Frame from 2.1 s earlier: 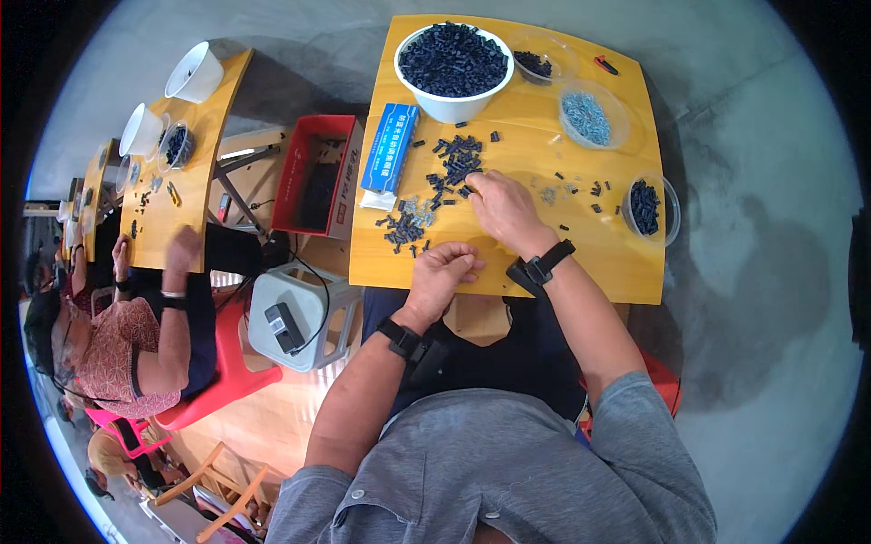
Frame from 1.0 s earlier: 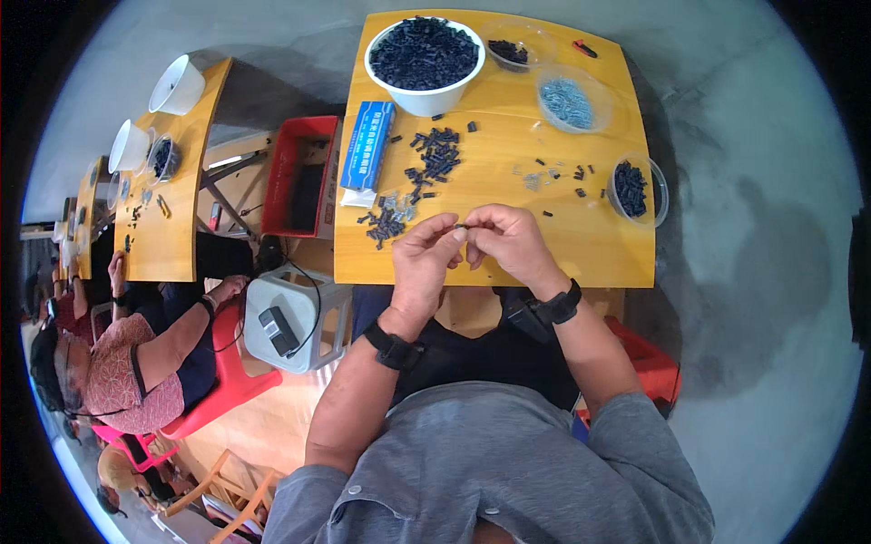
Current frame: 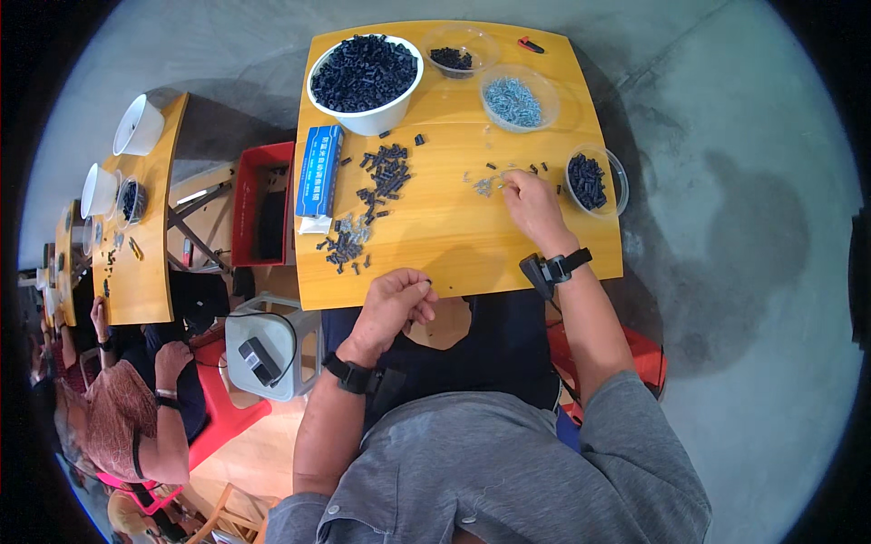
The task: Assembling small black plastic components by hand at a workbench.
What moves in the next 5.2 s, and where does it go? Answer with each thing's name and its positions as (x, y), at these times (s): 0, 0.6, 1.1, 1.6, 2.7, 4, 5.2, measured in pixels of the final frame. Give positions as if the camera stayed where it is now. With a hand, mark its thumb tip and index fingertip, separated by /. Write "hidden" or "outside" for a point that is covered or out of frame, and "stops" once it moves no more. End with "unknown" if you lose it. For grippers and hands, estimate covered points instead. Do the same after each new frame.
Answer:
black plastic housing: (429, 282) (430, 279) (433, 280) (432, 298) (426, 313) (439, 299) (434, 294)
small silver metal clip: hidden (490, 189) (477, 211) (465, 242) (429, 320) hidden hidden
left hand: (425, 282)/(430, 288) (428, 282)/(434, 281) (427, 285)/(434, 280) (426, 304)/(434, 299) (426, 319)/(434, 314) (432, 306)/(439, 302) (427, 301)/(434, 298)
right hand: (511, 190)/(508, 182) (500, 194)/(493, 192) (488, 214)/(481, 212) (482, 240)/(471, 240) (439, 320)/(434, 314) (477, 247)/(475, 245) (515, 200)/(508, 197)

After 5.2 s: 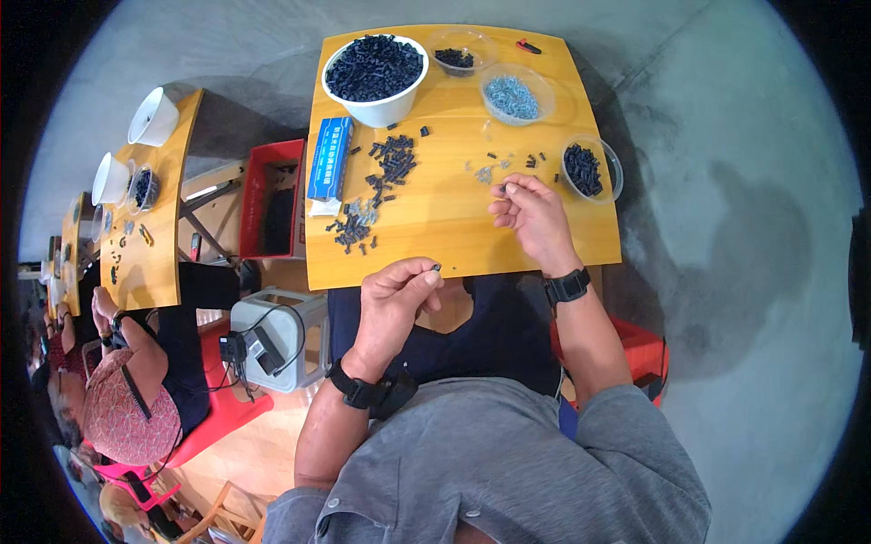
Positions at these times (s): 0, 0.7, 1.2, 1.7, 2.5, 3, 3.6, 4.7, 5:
black plastic housing: (437, 268) (433, 269) (435, 274) (441, 287) (437, 296) (438, 290) (440, 283) (442, 272) (443, 283)
small black plastic insert: (502, 188) (465, 238) (439, 271) (442, 286) hidden hidden hidden (443, 268) hidden
left hand: (430, 274)/(437, 272) (427, 276)/(433, 269) (430, 283)/(435, 274) (436, 293)/(445, 287) (437, 299)/(448, 300) (445, 296)/(455, 295) (437, 288)/(445, 285) (439, 283)/(443, 274) (443, 291)/(450, 283)
right hand: (514, 185)/(507, 182) (478, 232)/(467, 236) (447, 259)/(442, 268) (446, 268)/(445, 279) (446, 290)/(445, 297) (451, 301)/(448, 298) (444, 273)/(441, 281) (450, 242)/(452, 300) (446, 253)/(458, 316)

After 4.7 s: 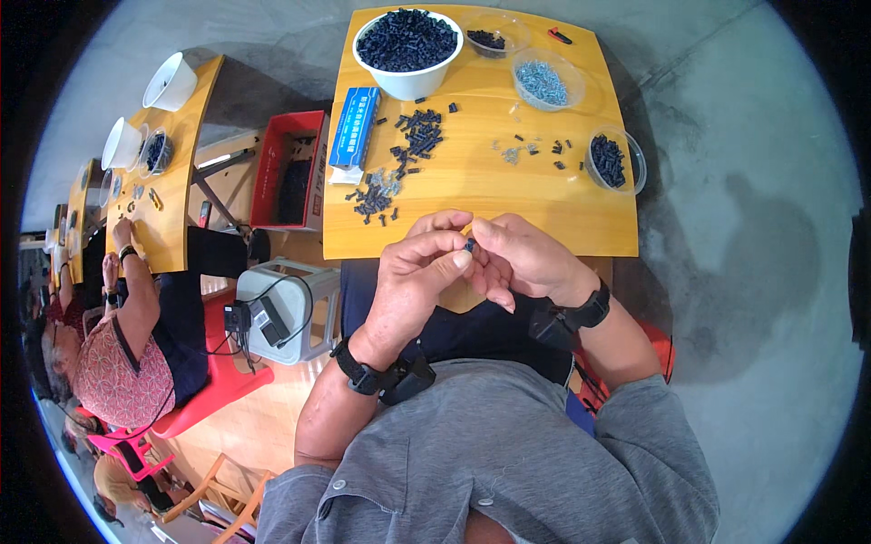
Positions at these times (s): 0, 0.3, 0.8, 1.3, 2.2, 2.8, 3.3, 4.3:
pile of black plastic parts: (421, 135) (421, 135) (421, 135) (421, 135) (421, 135) (415, 130) (410, 136) (417, 168)
left hand: (465, 256)/(471, 247) (468, 265)/(477, 256) (471, 274)/(485, 262) (477, 258)/(486, 242) (445, 219)/(446, 225) stops
right hand: (481, 214)/(477, 275) (477, 225)/(483, 291) (466, 245)/(491, 289) (499, 231)/(496, 258) (488, 141)/(494, 129) (405, 138)/(427, 105) (392, 143)/(409, 111) (418, 146)/(420, 137)

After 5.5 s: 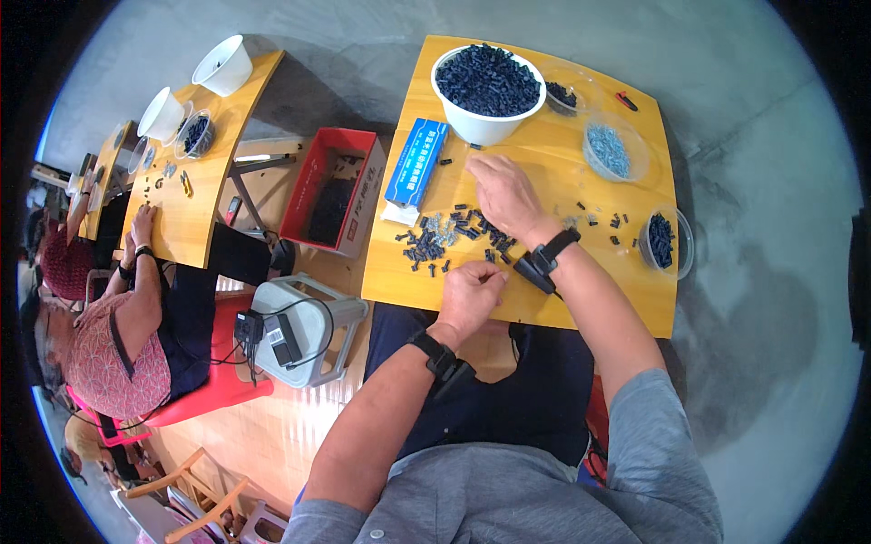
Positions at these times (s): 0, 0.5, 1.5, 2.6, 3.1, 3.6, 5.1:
black plastic housing: hidden hidden hidden hidden hidden (503, 255) (498, 303)
left hand: (505, 274)/(502, 280) (505, 278)/(503, 281) (506, 280)/(503, 284) (504, 273)/(501, 278) (499, 285)/(498, 279) (498, 306)/(500, 296) (493, 305)/(495, 301)
right hand: (483, 179)/(473, 166) (488, 164)/(478, 153) (466, 181)/(457, 178) (527, 238)/(522, 227) (527, 269)/(527, 262) (513, 265)/(517, 254) (508, 304)/(497, 309)

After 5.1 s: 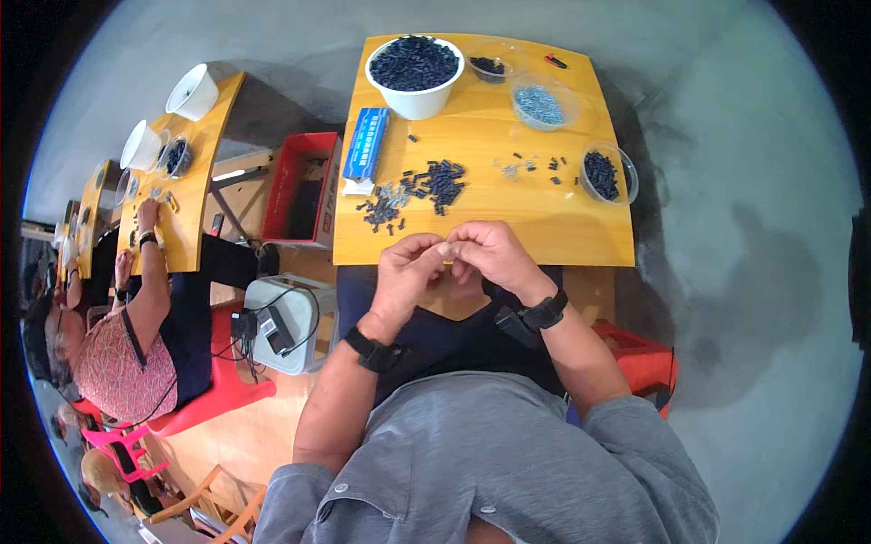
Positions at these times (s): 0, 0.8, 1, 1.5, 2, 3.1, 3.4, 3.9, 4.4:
black plastic housing: (448, 245) (453, 263) (452, 266) (448, 265) (436, 252) (441, 258) stops
small silver metal clip: hidden hidden hidden hidden (477, 212) (446, 255) (445, 257) (439, 254) hidden
left hand: (443, 247)/(446, 245) (449, 268)/(454, 268) (448, 269)/(452, 271) (443, 269)/(449, 269) (431, 256)/(437, 255) (436, 263)/(445, 262) stops
right hand: (455, 244)/(447, 250) (518, 186)/(519, 186) (514, 183)/(520, 183) (521, 183)/(521, 186) (489, 209)/(481, 211) (459, 248)/(444, 250) (458, 249)/(443, 254) (452, 251)/(448, 249) (447, 267)/(444, 258)

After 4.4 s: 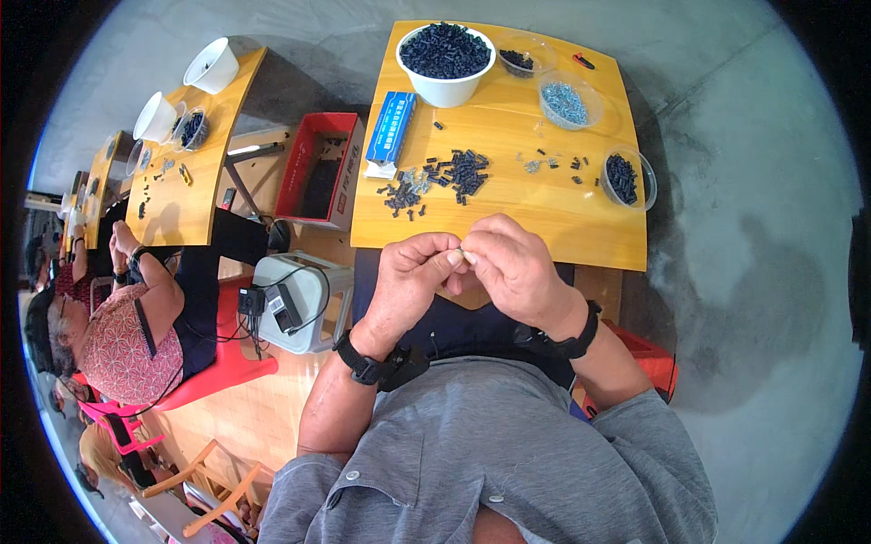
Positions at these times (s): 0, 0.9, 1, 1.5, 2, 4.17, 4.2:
small black plastic insert: (461, 201) (461, 198) (462, 198) (485, 207) (472, 236) stops
right hand: (472, 256)/(471, 248) (463, 205)/(473, 204) (465, 203)/(473, 203) (494, 206)/(487, 206) (483, 236)/(478, 236) (492, 220)/(486, 232) (498, 212)/(491, 230)

